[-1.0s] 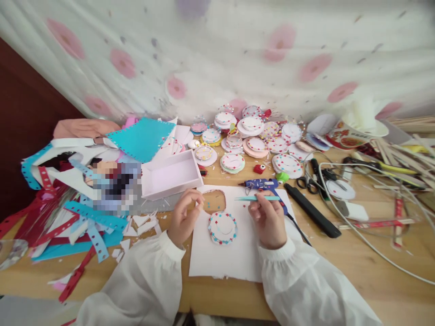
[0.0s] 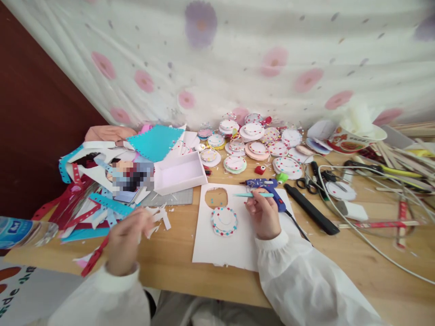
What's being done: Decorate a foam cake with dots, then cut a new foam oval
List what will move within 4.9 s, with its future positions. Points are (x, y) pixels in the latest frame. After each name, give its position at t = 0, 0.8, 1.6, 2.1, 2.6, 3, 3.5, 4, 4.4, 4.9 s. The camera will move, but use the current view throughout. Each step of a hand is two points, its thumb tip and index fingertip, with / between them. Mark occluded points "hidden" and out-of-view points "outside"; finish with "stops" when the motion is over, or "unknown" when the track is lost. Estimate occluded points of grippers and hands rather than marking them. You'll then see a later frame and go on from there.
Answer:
teal tweezers: (254, 195) (248, 190) (238, 195) (236, 196) (237, 199) (238, 199) (244, 198) (204, 212) (201, 218) (204, 219)
blue hot glue gun: (264, 186) (264, 186) (264, 186) (264, 186) (264, 186) (264, 186) (264, 186) (264, 186) (266, 186) (244, 189)
left hand: (145, 215)/(143, 239) (228, 238)/(229, 209) (185, 186)/(201, 191) (196, 190)/(201, 197) (213, 201)/(215, 203) (213, 201)/(215, 204) (214, 200)/(218, 205) (205, 195)/(207, 206) (209, 201)/(205, 213) (210, 202)/(206, 213)
right hand: (256, 191)/(255, 194) (249, 192)/(248, 187) (233, 197)/(233, 194) (232, 198)/(231, 195) (234, 201)/(235, 198) (235, 199)/(235, 197) (239, 199)/(238, 196) (230, 206)/(220, 202) (263, 198)/(278, 193) (241, 200)/(253, 191)

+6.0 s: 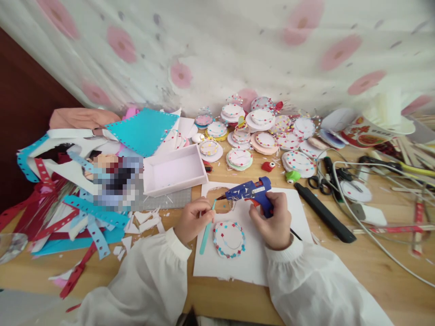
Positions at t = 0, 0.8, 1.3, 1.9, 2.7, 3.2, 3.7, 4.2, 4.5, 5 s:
teal tweezers: (207, 230) (208, 230) (234, 232) (282, 215) (261, 222) (260, 223) (263, 222) (259, 222) (259, 222) (276, 209)
white foam cake with blue and red dots: (229, 239) (229, 239) (229, 239) (231, 237) (230, 225) stops
blue hot glue gun: (252, 192) (268, 183) (266, 188) stops
left hand: (214, 211)/(209, 224) (214, 211)/(211, 224) (232, 201)/(228, 218) (240, 252)/(236, 225) (237, 243)/(235, 212) (236, 241)/(235, 213) (236, 241)/(234, 213) (237, 242)/(234, 212) (235, 241)/(234, 212) (238, 253)/(235, 214)
right hand: (252, 205)/(263, 197) (265, 196)/(276, 188) (232, 220)/(223, 219) (272, 205)/(279, 207) (253, 216)/(260, 220) (251, 218)/(261, 223) (255, 218)/(264, 222) (252, 218)/(260, 222) (252, 217)/(261, 222) (271, 203)/(278, 207)

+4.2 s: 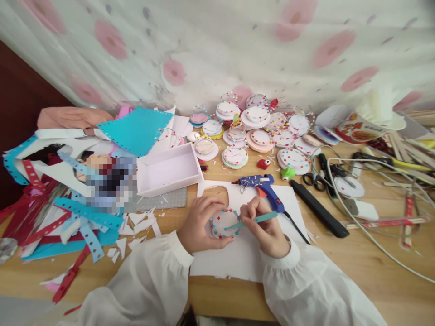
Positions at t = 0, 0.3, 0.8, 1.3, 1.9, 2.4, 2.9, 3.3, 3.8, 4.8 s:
teal tweezers: (254, 221) (253, 220) (270, 207) (285, 203) (267, 209) (269, 208) (260, 218) (254, 215) (257, 212) (255, 217)
tiny red foam dot: hidden hidden hidden hidden (251, 205) (238, 203) (228, 212) (225, 210) hidden hidden
left hand: (232, 241)/(229, 211) (230, 240)/(229, 211) (233, 252)/(230, 213) (223, 237)/(218, 206) (228, 246)/(226, 217) (214, 215)/(219, 210) (226, 213)/(229, 212) (223, 212)/(227, 210) (222, 207)/(226, 209) (223, 210)/(226, 213)
right hand: (246, 217)/(254, 221) (246, 216)/(255, 221) (265, 202)/(272, 206) (280, 196)/(282, 197) (259, 206)/(261, 206) (260, 204)/(269, 207) (250, 213)/(258, 215) (248, 211)/(255, 213) (250, 212)/(248, 207) (247, 215)/(247, 212)

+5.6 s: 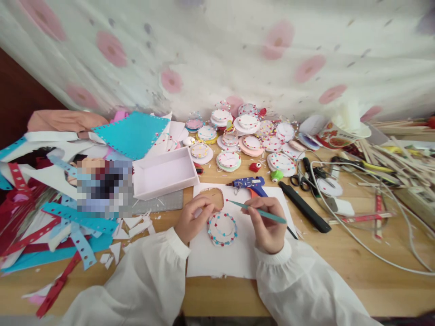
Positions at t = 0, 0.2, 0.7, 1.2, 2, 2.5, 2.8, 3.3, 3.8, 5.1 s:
teal tweezers: (258, 212) (233, 217) (194, 233) (196, 227) (196, 223) (196, 223) (196, 225) (197, 225) (196, 225) (263, 237)
blue hot glue gun: (252, 185) (252, 185) (252, 185) (253, 187) (246, 188) (246, 190) (245, 190) (245, 190) (245, 191) (253, 189)
left hand: (215, 206)/(218, 213) (220, 205)/(223, 221) (198, 204)/(197, 223) (208, 203)/(203, 220) (209, 202)/(202, 219) (210, 203)/(201, 219) (209, 204)/(202, 219) (209, 204)/(202, 219) (210, 204)/(202, 220) (247, 203)/(239, 226)
right hand: (251, 209)/(254, 207) (236, 224)/(229, 228) (230, 250)/(227, 237) (252, 199)/(268, 188) (242, 200)/(255, 193) (243, 201)/(256, 194) (243, 201)/(255, 194) (243, 202)/(255, 195) (243, 202)/(254, 195) (252, 222)/(256, 233)

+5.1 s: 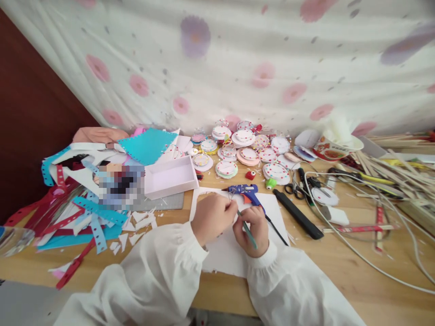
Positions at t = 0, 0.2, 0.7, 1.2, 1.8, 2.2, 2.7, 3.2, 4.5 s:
teal tweezers: (247, 231) (257, 221) (243, 218) (240, 223) (239, 226) (238, 223) (240, 221) (239, 221) (232, 213)
tiny red foam dot: hidden (230, 205) (220, 213) (215, 215) (215, 214) (214, 214) (215, 215) (215, 217) hidden
left hand: (234, 200)/(226, 219) (217, 209)/(216, 208) (212, 225)/(213, 208) (212, 221)/(210, 206) stops
right hand: (240, 218)/(241, 226) (249, 213)/(256, 218) (238, 212)/(245, 219) (235, 216)/(240, 222) (233, 219)/(238, 226) (233, 217)/(238, 222) (234, 215)/(240, 221) (233, 215)/(238, 220) (230, 207)/(234, 211)

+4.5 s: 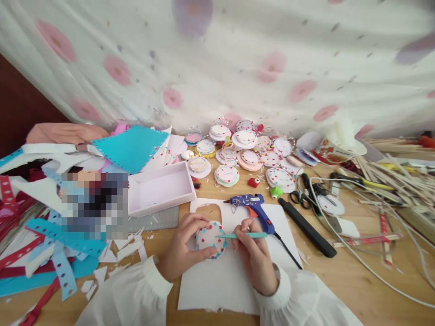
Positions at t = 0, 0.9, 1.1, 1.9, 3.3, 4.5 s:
teal tweezers: (242, 235) (256, 229) (257, 226) (261, 209) (201, 201) (211, 198)
shallow pale pink box: (160, 189) (160, 189) (160, 188) (173, 194) stops
left hand: (216, 248)/(212, 228) (158, 208)/(154, 190) (152, 211)/(154, 209) (157, 217)/(168, 213) (166, 220)/(175, 215) (164, 219)/(175, 215)
right hand: (239, 228)/(243, 231) (252, 222)/(255, 223) (254, 223)/(256, 222) (250, 210)/(257, 209) (210, 200)/(204, 205) (219, 199)/(211, 200)

